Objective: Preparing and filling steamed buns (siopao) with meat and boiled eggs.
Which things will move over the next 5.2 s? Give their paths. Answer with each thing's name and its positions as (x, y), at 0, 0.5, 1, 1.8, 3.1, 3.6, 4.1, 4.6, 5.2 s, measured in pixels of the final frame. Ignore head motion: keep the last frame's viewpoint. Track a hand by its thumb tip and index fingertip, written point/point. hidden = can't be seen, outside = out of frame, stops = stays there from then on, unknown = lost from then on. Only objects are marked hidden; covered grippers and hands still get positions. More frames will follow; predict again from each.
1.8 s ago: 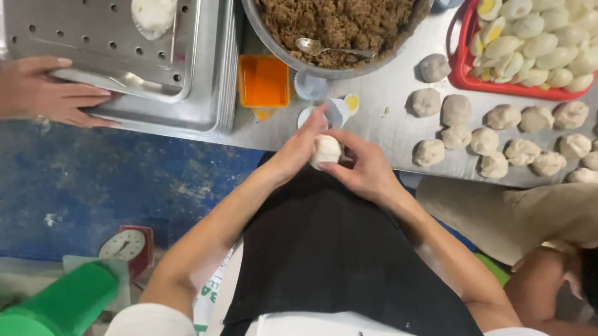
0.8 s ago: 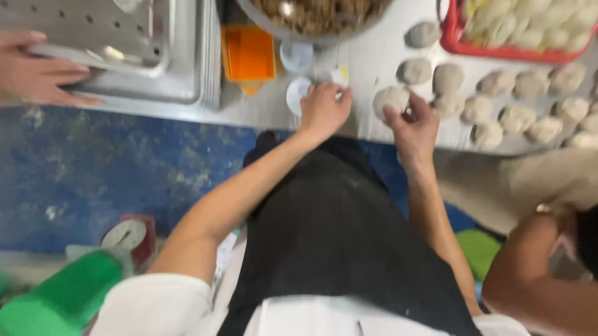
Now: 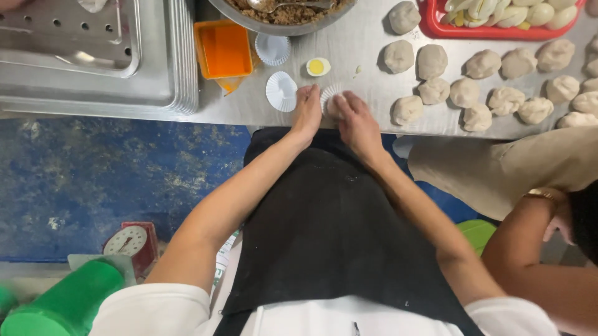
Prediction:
white filled bun: (336, 105) (350, 91) (353, 89) (188, 48) (106, 25) (106, 25) hidden hidden hidden
white bun in paper liner: (93, 4) (93, 4) (93, 4) outside (33, 0) (33, 0) hidden hidden hidden
white paper liner: (331, 97) (348, 94) (309, 83) (186, 48) (103, 20) (103, 20) hidden hidden hidden
perforated steel steamer tray: hidden hidden hidden hidden hidden hidden (67, 24) (46, 50) (81, 65)
left hand: (316, 85)/(318, 92) (325, 62)/(338, 66) (341, 72)/(356, 72) outside/(135, 9) (216, 64)/(181, 40) (218, 61)/(183, 40) (144, 66)/(122, 79) (103, 160)/(89, 149) (36, 170)/(39, 167)
right hand: (341, 119)/(341, 96) (352, 97)/(353, 79) (348, 102)/(355, 76) (207, 77)/(201, 23) (289, 105)/(285, 89) (291, 104)/(286, 89) (241, 79)/(234, 68) outside (303, 106)/(293, 98)

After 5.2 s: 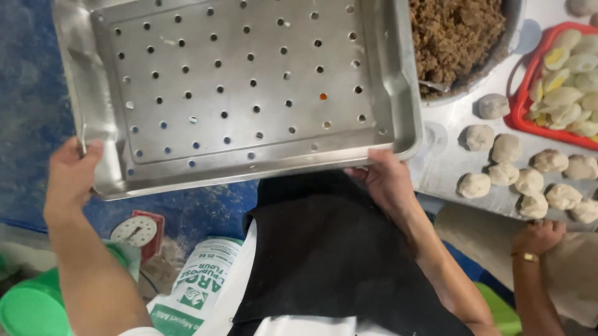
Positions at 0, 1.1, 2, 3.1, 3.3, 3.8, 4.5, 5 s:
perforated steel steamer tray: (238, 84) (181, 70) (180, 55) (199, 76) stops
dough piece for a bun: (479, 137) (479, 137) (479, 137) (392, 173) (409, 170) (373, 163) (342, 155) (357, 153)
metal spoon: (432, 85) (432, 85) (432, 85) (432, 85) (432, 85) (400, 89) (373, 93) (376, 86)
left hand: (100, 142)/(102, 139) (26, 139)/(20, 155) (27, 85)/outside (393, 102)/(440, 98) (394, 108)/(442, 89) (370, 103)/(421, 81) (340, 137)/(351, 137) (355, 137)/(365, 134)
right hand: (375, 148)/(361, 137) (323, 171)/(321, 161) (305, 163)/(307, 159) (419, 182)/(431, 157) (427, 187)/(541, 143) (421, 189)/(475, 119) (415, 105)/(416, 97) (392, 100)/(394, 96)

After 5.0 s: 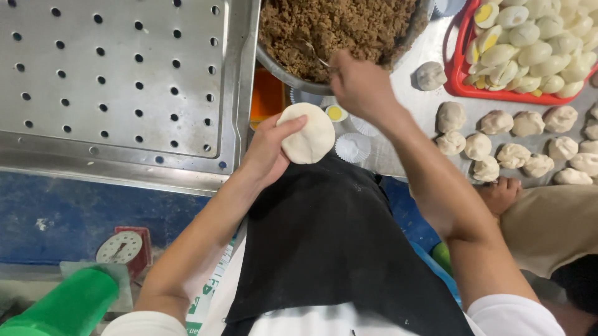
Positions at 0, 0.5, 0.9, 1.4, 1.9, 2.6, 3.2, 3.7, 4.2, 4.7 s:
dough piece for a bun: (306, 133) (299, 113) (292, 105) (296, 106) (299, 71) (302, 100) (312, 58) (291, 96) (308, 74) (304, 67)
metal spoon: (322, 62) (324, 58) (326, 56) (328, 52) (334, 24) (334, 53) hidden hidden (335, 51) (351, 39)
left hand: (298, 117)/(311, 113) (297, 112)/(301, 104) (288, 98)/(293, 93) (283, 96)/(295, 86) (283, 57)/(297, 49) (300, 88)/(303, 77) (296, 42)/(309, 33) (287, 84)/(289, 75) (294, 57)/(305, 52) (299, 53)/(302, 43)
right hand: (335, 72)/(338, 69) (322, 48)/(318, 42) (321, 58)/(313, 57) (349, 58)/(338, 62) (357, 55)/(348, 41) (353, 57)/(341, 59) (357, 83)/(353, 65) (322, 67)/(318, 59) (362, 79)/(353, 66) (368, 79)/(364, 60)

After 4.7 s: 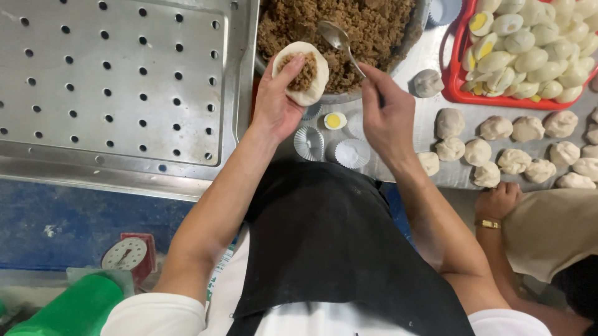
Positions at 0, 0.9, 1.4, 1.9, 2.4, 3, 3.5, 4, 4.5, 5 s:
dough piece for a bun: (301, 73) (292, 91) (297, 99) (303, 99) (307, 101) (322, 106) (324, 121) (320, 89) (328, 97) (331, 115)
metal spoon: (344, 47) (308, 62) stops
boiled egg piece: (335, 120) (330, 126) (361, 110) (389, 101) (393, 103) (326, 101) (326, 116) (322, 90) (331, 103) (331, 116)
left hand: (295, 59)/(298, 50) (290, 81)/(289, 67) (295, 89)/(295, 75) (302, 89)/(302, 77) (304, 90)/(308, 78) (329, 107)/(328, 83) (326, 121)/(329, 94) (322, 95)/(310, 64) (333, 110)/(322, 75) (332, 122)/(332, 91)
right hand: (363, 84)/(359, 66) (330, 128)/(329, 115) (365, 118)/(365, 105) (384, 106)/(389, 94) (395, 105)/(397, 93) (337, 123)/(339, 108) (350, 114)/(353, 103) (340, 120)/(345, 109) (356, 112)/(364, 109) (365, 125)/(377, 117)

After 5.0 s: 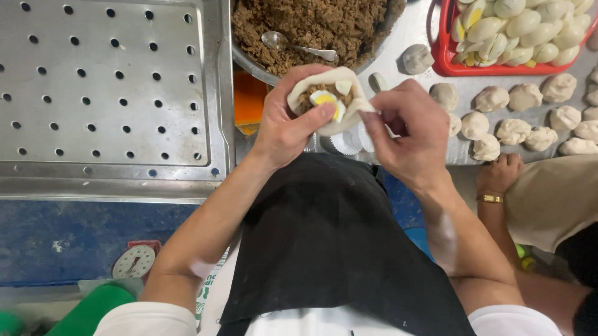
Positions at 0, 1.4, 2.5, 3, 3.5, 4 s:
dough piece for a bun: (327, 101) (334, 123) (334, 100) (341, 105) (329, 105) (331, 118)
left hand: (329, 108)/(326, 76) (333, 127)/(356, 104) (332, 99)/(336, 76) (331, 93)/(344, 83) (304, 119)/(327, 73) (303, 107)/(337, 98)
right hand: (363, 108)/(374, 99) (354, 126)/(356, 114) (350, 111)/(356, 93) (347, 118)/(349, 103) (349, 119)/(355, 108) (353, 127)/(358, 111)

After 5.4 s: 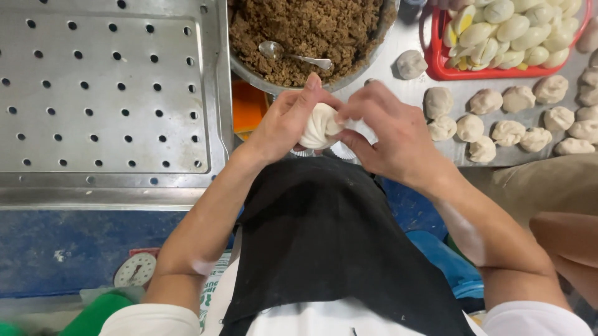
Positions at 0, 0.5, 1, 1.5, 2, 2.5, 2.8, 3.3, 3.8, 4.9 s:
dough piece for a bun: (320, 126) (320, 104) (319, 100) (318, 104) (323, 104) (414, 129) (385, 125) (307, 60) (189, 9) (189, 9)
white paper liner: hidden hidden hidden hidden hidden (375, 125) (374, 123) (297, 68) (185, 18) (185, 18)
greyish dough ball: (410, 64) (410, 64) (410, 64) (410, 64) (410, 64) (410, 64) (410, 64) (410, 64) (410, 64) (424, 63)
left hand: (311, 81)/(344, 114) (303, 62)/(334, 85) (292, 61)/(330, 87) (302, 67)/(326, 91) (301, 63)/(331, 78) (336, 90)/(340, 76) (326, 98)/(338, 103) (178, 67)/(215, 56) (136, 91)/(170, 80) (363, 118)/(372, 100)
right hand: (340, 135)/(340, 119) (341, 119)/(342, 105) (333, 113)/(339, 99) (330, 120)/(332, 101) (335, 116)/(338, 95) (390, 137)/(406, 112) (373, 135)/(379, 113) (302, 84)/(307, 36) (241, 67)/outside (427, 59)/(437, 48)

